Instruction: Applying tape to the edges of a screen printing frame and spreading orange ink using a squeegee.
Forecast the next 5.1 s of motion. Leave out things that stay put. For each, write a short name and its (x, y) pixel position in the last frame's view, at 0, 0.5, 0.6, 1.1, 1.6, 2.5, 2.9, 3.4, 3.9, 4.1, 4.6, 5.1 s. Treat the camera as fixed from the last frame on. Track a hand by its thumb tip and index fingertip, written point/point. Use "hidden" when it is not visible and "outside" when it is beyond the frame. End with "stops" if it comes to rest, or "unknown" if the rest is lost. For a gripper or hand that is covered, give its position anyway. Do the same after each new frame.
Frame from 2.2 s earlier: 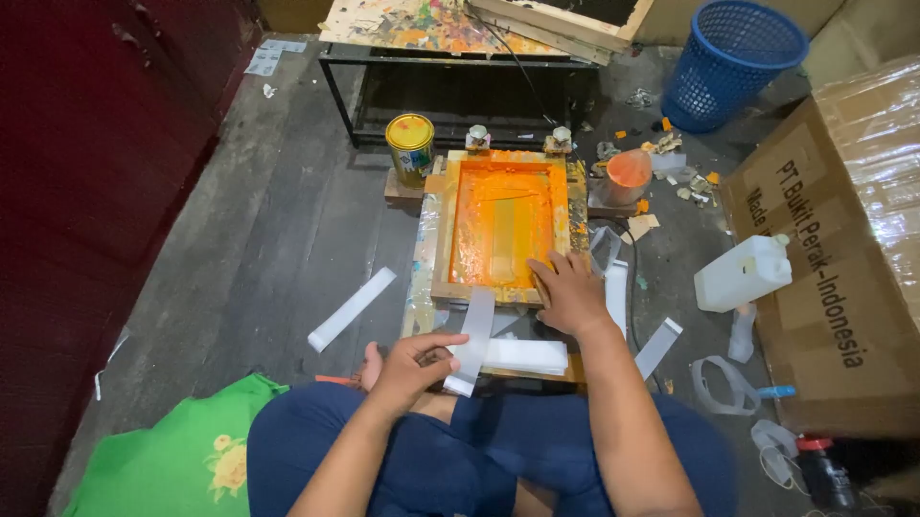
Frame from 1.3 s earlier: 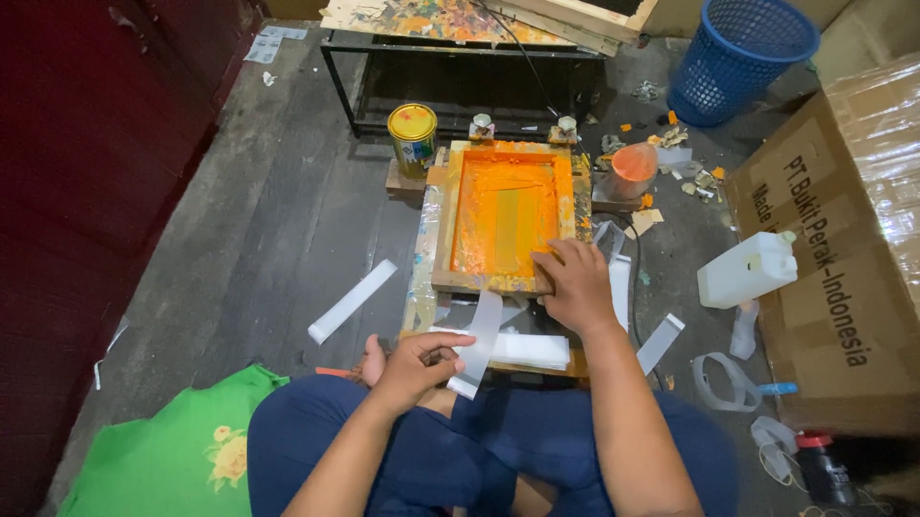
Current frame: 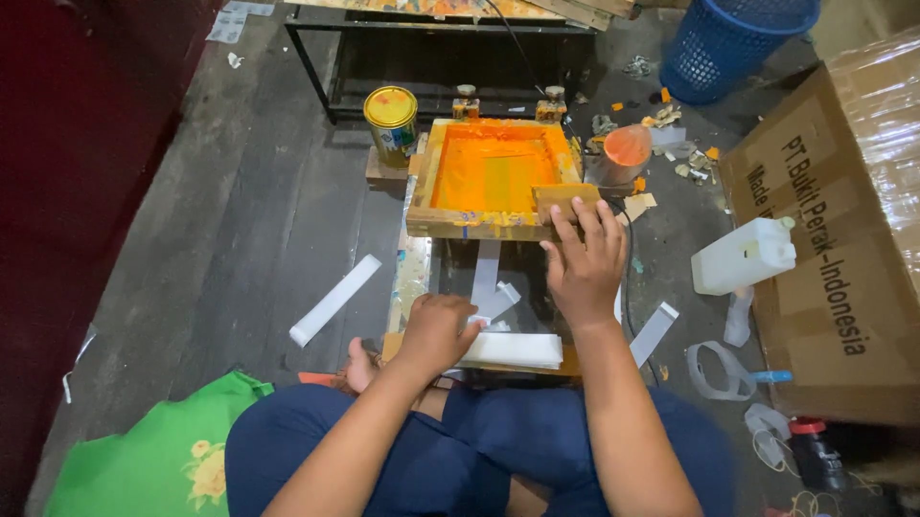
wooden screen printing frame with orange ink: (496, 175) (494, 177) (495, 177) (494, 176) (495, 178) (496, 179) (495, 180) (495, 183) (496, 188) (495, 188) (494, 198) (495, 203)
small wooden squeegee: (565, 203) (565, 204) (564, 204) (564, 203) (563, 205) (563, 210) (562, 211) (561, 214) (559, 223) (558, 225) (552, 240) (546, 255)
translucent white strip: (486, 273) (474, 277) (477, 277) (479, 276) (476, 277) (472, 290) stops
left hand: (480, 323)/(476, 310) (499, 334)/(483, 303) (497, 335)/(482, 300) (497, 337)/(487, 304) (497, 336)/(486, 303) (497, 335)/(486, 305) (497, 336)/(487, 306) (492, 333)/(487, 305) (479, 307)/(478, 290) (474, 300)/(470, 284) (468, 296)/(463, 282) (467, 301)/(462, 292)
right hand: (545, 241)/(553, 210) (545, 243)/(551, 212) (545, 244)/(552, 212) (547, 245)/(551, 213) (545, 246)/(551, 215) (543, 250)/(550, 221) (543, 251)/(550, 222) (540, 255)/(549, 223) (540, 264)/(543, 233) (540, 265)/(541, 237) (540, 279)/(533, 245) (537, 288)/(526, 252)

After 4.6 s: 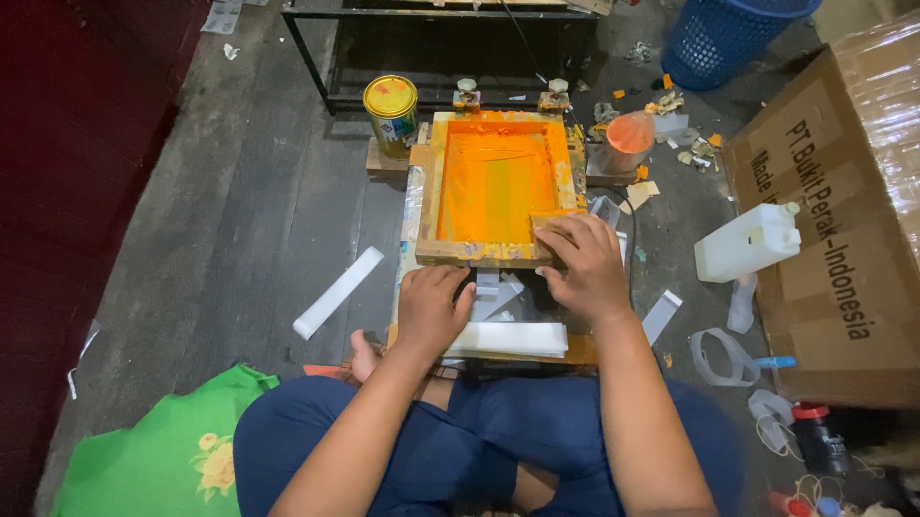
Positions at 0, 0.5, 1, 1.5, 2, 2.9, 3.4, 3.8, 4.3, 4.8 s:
small wooden squeegee: (556, 228) (550, 244) (545, 257) (542, 260) (528, 235) (500, 259) (501, 215) (500, 231) (498, 247) (499, 217)
left hand: (473, 287)/(468, 272) (472, 291)/(466, 283) (472, 295)/(465, 289) (469, 295)/(460, 281) (444, 294)/(439, 251) (450, 323)/(437, 272) (452, 284)/(434, 238) (456, 287)/(437, 240) (455, 321)/(434, 264) (455, 283)/(436, 237)
right hand: (545, 268)/(538, 233) (541, 278)/(530, 241) (537, 284)/(524, 248) (534, 294)/(529, 237) (540, 245)/(527, 231) (518, 272)/(496, 252) (518, 228)/(506, 205) (509, 245)/(500, 222) (509, 256)/(500, 248) (510, 228)/(503, 204)

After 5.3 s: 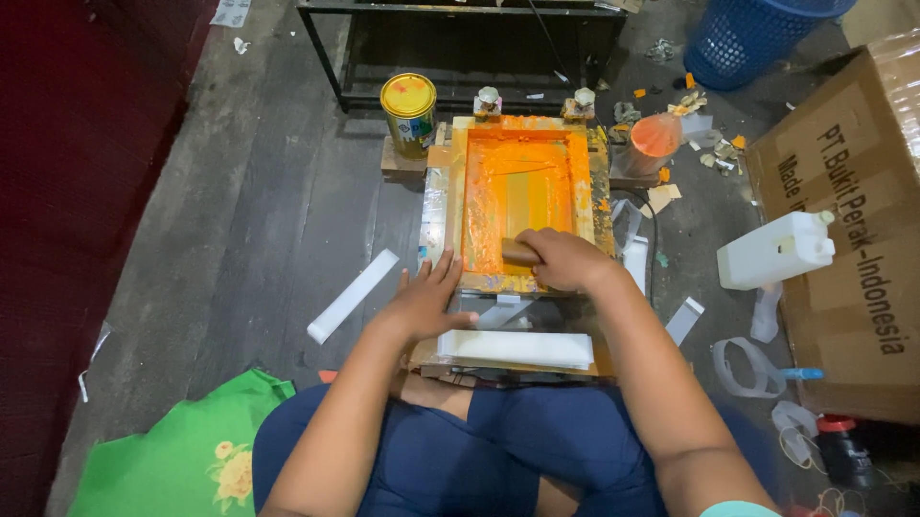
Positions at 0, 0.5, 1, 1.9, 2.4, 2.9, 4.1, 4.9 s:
small wooden squeegee: (523, 253) (523, 242) (521, 234) (522, 224) (518, 246) (519, 233) (520, 261) (521, 239)
left hand: (481, 320)/(459, 261) (479, 318)/(458, 260) (479, 302)/(457, 248) (479, 301)/(457, 251) (479, 313)/(456, 259) (479, 305)/(456, 255) (480, 318)/(460, 264) (480, 303)/(461, 254)
right hand: (538, 270)/(519, 244) (538, 250)/(521, 239) (534, 249)/(515, 222) (540, 237)/(524, 214) (527, 260)/(514, 233) (536, 242)/(518, 224) (533, 268)/(515, 258) (537, 254)/(520, 229)

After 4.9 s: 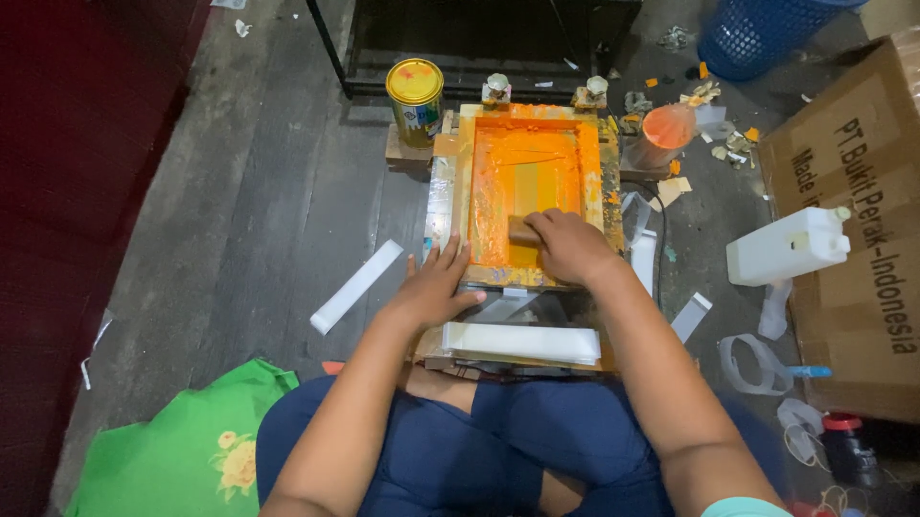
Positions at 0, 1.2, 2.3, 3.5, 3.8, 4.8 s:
left hand: (487, 296)/(467, 246) (486, 297)/(465, 245) (490, 276)/(467, 230) (486, 282)/(466, 234) (486, 314)/(466, 260) (486, 287)/(465, 237)
right hand: (545, 247)/(528, 221) (541, 250)/(525, 220) (541, 236)/(524, 206) (537, 230)/(527, 201) (537, 259)/(524, 228) (537, 243)/(525, 211)

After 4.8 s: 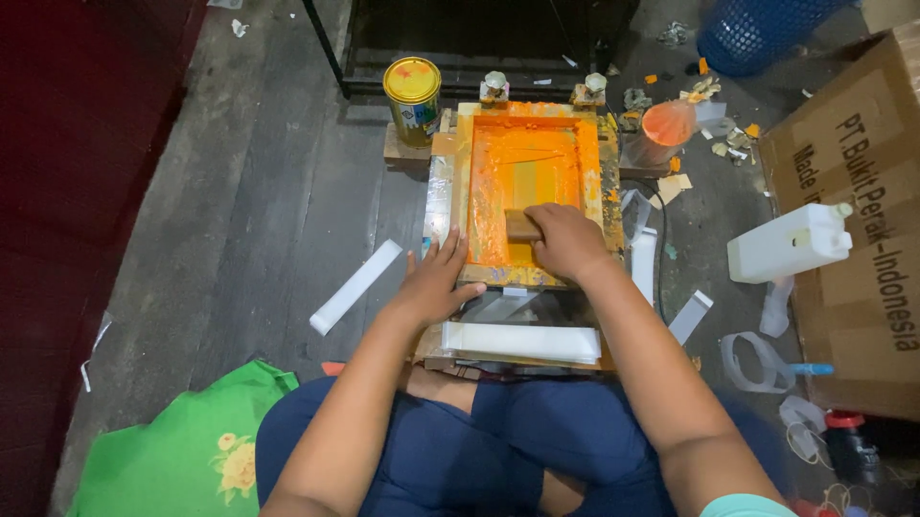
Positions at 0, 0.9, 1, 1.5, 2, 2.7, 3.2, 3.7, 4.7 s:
small wooden squeegee: (526, 225) (529, 216) (532, 210) (530, 224) (526, 253) (528, 218) (526, 261) (529, 208) (596, 284)
left hand: (486, 287)/(465, 237) (485, 291)/(465, 244) (485, 286)/(465, 239) (485, 283)/(465, 236) (482, 319)/(463, 263) (484, 276)/(461, 231) (483, 318)/(462, 262) (487, 278)/(465, 232) (480, 316)/(461, 278)
right hand: (537, 242)/(525, 211) (547, 229)/(534, 214) (551, 226)/(536, 206) (543, 240)/(531, 213) (549, 263)/(537, 260) (542, 234)/(529, 205) (550, 275)/(524, 255) (545, 227)/(530, 200) (611, 304)/(598, 283)

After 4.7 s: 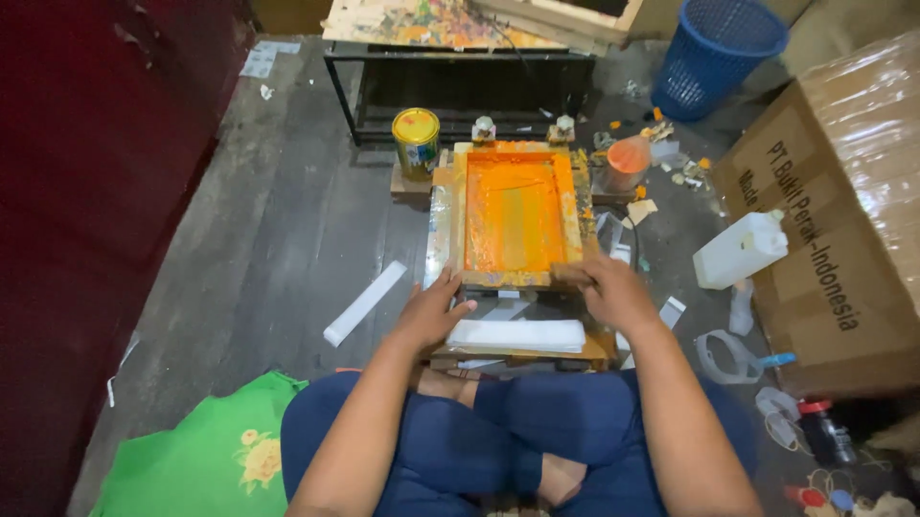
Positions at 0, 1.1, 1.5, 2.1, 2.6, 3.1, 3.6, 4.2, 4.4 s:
wooden screen printing frame with orange ink: (515, 214) (514, 215) (514, 216) (515, 213) (523, 194) (520, 184) stops
small wooden squeegee: (574, 273) (566, 270) (562, 271) (561, 263) (586, 226) (585, 211) (581, 207) (580, 211) (578, 218)
translucent white strip: (507, 294) (507, 294) (507, 294) (507, 294) (507, 294) (507, 294) (510, 269) (505, 277) (518, 283)
left hand: (478, 300)/(461, 274) (470, 302)/(465, 287) (470, 299)/(466, 288) (466, 294)/(462, 285) (483, 291)/(481, 287) (529, 319)/(520, 299) (528, 319)/(514, 304) (508, 310)/(511, 310) (487, 306)/(495, 301)
right hand: (587, 288)/(575, 273) (569, 294)/(559, 261) (551, 292)/(547, 252) (551, 285)/(544, 254) (554, 259)/(557, 235) (557, 247)/(561, 219) (553, 247)/(558, 218) (552, 250)/(561, 222) (554, 256)/(568, 221)

